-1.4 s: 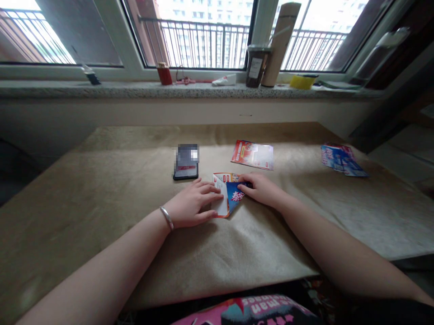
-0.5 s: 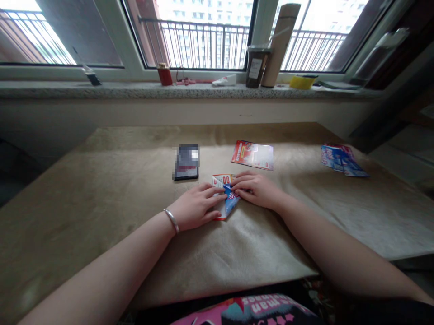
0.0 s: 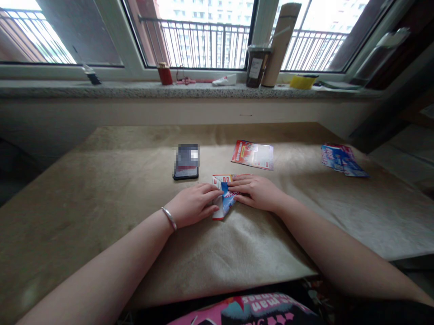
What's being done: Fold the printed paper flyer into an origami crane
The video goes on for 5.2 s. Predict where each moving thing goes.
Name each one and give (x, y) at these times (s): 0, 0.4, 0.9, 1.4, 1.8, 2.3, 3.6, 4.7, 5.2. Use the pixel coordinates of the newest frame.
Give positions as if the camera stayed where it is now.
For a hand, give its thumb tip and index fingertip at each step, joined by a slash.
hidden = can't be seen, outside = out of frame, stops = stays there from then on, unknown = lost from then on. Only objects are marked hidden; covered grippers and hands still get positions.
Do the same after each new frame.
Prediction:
left hand: (218, 207)/(224, 195) (217, 205)/(225, 195) (216, 200)/(223, 196) (217, 200)/(223, 192) (217, 197)/(219, 188) (217, 196)/(218, 186) (219, 199)/(221, 185) stops
right hand: (234, 198)/(226, 192) (234, 193)/(222, 188) (231, 191)/(219, 185) (228, 189)/(217, 183) (227, 188)/(216, 182) (229, 189)/(221, 186) (229, 192)/(227, 191) (239, 195)/(233, 198) (238, 196)/(234, 199)

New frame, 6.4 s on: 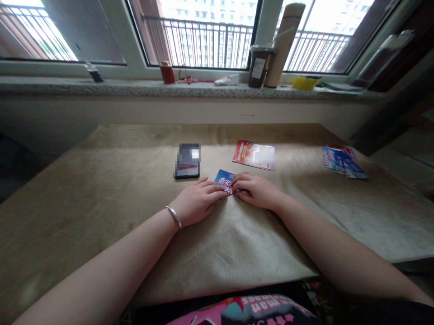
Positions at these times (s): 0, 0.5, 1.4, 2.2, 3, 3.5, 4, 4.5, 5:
right hand: (238, 193)/(232, 194) (235, 194)/(229, 193) (232, 192)/(227, 184) (231, 191)/(225, 177) (234, 194)/(228, 196) (239, 192)/(237, 196) (246, 191)/(244, 196) (253, 191)/(249, 195) (258, 190)/(252, 195)

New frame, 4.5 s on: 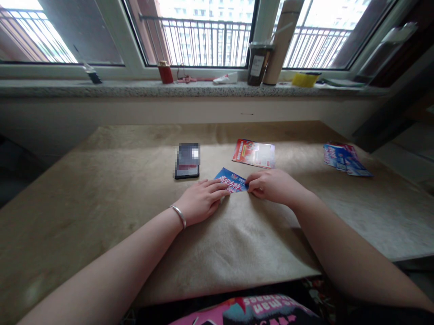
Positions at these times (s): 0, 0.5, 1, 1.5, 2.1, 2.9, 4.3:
left hand: (222, 200)/(231, 194) (221, 201)/(231, 194) (221, 201)/(230, 194) (220, 201)/(229, 194) (221, 201)/(232, 193) (222, 200)/(231, 193) (209, 198)/(208, 201)
right hand: (255, 190)/(251, 194) (260, 189)/(254, 194) (265, 189)/(260, 193) (265, 187)/(264, 191) (240, 191)/(232, 194) (235, 193)/(230, 195) (238, 194)/(233, 196)

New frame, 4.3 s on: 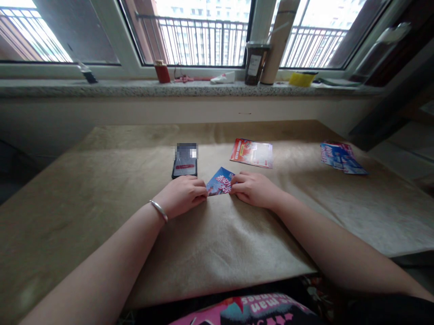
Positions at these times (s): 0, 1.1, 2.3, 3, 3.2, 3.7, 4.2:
left hand: (206, 197)/(205, 199) (199, 200)/(199, 203) (198, 198)/(198, 203) (202, 200)/(206, 201) (202, 200)/(204, 202) (202, 200)/(200, 202) (203, 200)/(198, 201)
right hand: (236, 192)/(231, 195) (239, 191)/(233, 195) (240, 192)/(234, 195) (240, 191)/(232, 194) (243, 190)/(237, 194) (265, 186)/(257, 191) (269, 184)/(264, 189)

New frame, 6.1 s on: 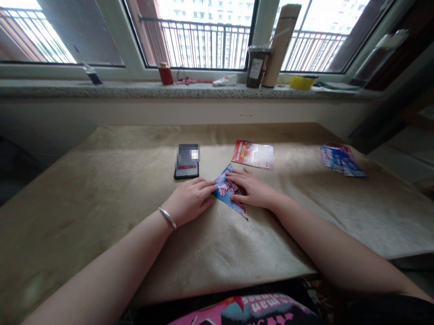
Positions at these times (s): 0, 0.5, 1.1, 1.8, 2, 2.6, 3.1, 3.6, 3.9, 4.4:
blue and red printed paper flyer: (229, 190) (225, 189) (225, 186) (224, 184) (225, 183) (234, 180) (236, 179) (236, 179) (232, 184) (230, 190)
left hand: (212, 200)/(220, 190) (209, 198)/(214, 188) (212, 196)/(217, 188) (207, 191)/(208, 191) (209, 192)/(210, 191) (214, 200)/(222, 195) (215, 198)/(222, 194) (213, 197)/(218, 195) (212, 197)/(215, 192) (211, 196)/(214, 192)
right hand: (231, 199)/(224, 178) (226, 211)/(222, 183) (230, 202)/(224, 186) (230, 195)/(231, 194) (232, 191)/(233, 192) (245, 176)/(249, 179) (254, 177)/(258, 183) (250, 178)/(250, 170) (246, 183)/(244, 174) (251, 193)/(237, 187)

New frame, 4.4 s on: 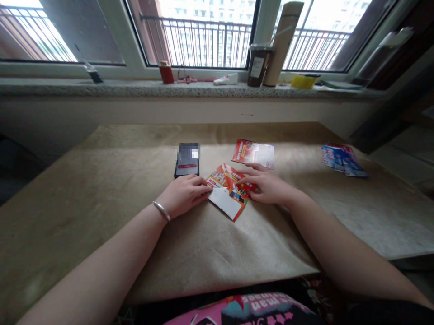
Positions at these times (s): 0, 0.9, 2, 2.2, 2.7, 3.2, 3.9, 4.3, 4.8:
blue and red printed paper flyer: (229, 190) (225, 181) (221, 178) stops
left hand: (209, 196)/(213, 191) (201, 189)/(199, 193) (214, 197)/(221, 191) (214, 198)/(222, 188) (213, 197)/(219, 191) (208, 193)/(209, 192) (201, 189)/(194, 194) (198, 186)/(188, 193) (195, 186)/(188, 190)
right hand: (250, 193)/(236, 186) (244, 206)/(233, 189) (228, 190)/(223, 188) (227, 189)/(221, 190) (234, 188)/(228, 191) (248, 188)/(244, 193) (259, 188)/(255, 193) (260, 188)/(256, 192) (241, 187)/(241, 181)

